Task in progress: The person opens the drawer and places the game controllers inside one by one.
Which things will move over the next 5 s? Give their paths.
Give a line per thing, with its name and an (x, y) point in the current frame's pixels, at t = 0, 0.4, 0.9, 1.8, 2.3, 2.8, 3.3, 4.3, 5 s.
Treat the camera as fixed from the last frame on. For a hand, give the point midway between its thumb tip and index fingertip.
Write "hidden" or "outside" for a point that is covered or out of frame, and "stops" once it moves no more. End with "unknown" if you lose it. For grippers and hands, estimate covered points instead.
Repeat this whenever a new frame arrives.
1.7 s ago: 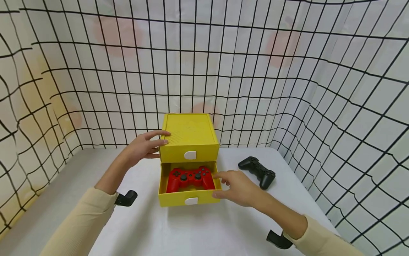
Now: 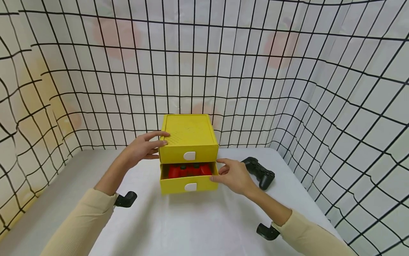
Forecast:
yellow drawer with white handle: (189, 181) (189, 178) (188, 175) (188, 171) stops
right hand: (215, 169) (215, 166) (214, 166) (214, 163) (214, 162) (214, 162) (215, 179) (196, 185) (196, 186)

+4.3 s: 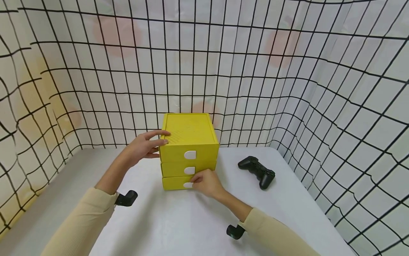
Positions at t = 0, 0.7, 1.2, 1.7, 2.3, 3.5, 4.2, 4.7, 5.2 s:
yellow drawer with white handle: (187, 183) (187, 185) (187, 190) (188, 197) (189, 203) stops
right hand: (196, 184) (196, 186) (197, 194) (199, 203) (199, 212) (221, 181) (251, 162) (266, 163) (266, 167)

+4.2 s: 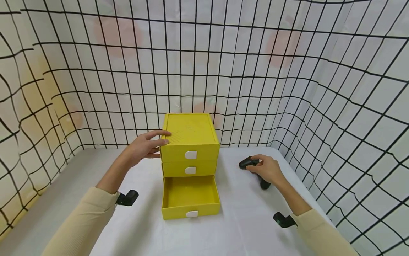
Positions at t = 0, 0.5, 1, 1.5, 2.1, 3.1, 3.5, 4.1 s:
black game controller: (256, 168) (256, 168) (258, 169) (257, 168) (257, 168) (253, 168) (236, 176) (209, 183)
right hand: (252, 162) (267, 163) (267, 167) (265, 169) (266, 170) (261, 169) (244, 176) (218, 183)

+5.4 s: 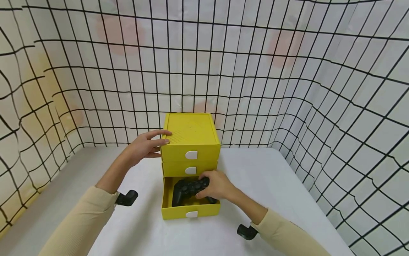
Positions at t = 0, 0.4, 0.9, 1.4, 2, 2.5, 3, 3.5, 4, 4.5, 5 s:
yellow drawer with white handle: (190, 206) (190, 206) (190, 206) (190, 206) (190, 206) (190, 206) (190, 206) (190, 206) (190, 205) (191, 201) (190, 192)
right hand: (201, 188) (200, 188) (200, 189) (200, 190) (199, 190) (200, 187) (208, 187) (217, 202) (219, 205) (219, 200) (216, 182)

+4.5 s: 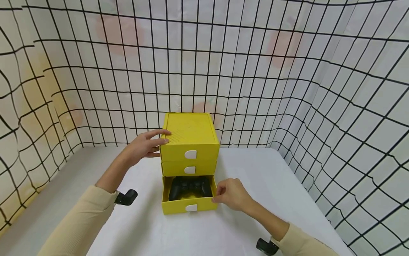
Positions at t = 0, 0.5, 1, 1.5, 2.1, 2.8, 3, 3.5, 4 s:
yellow drawer with white handle: (190, 201) (189, 192) (188, 188) (188, 184) stops
right hand: (218, 199) (215, 182) (213, 178) (213, 176) (212, 174) stops

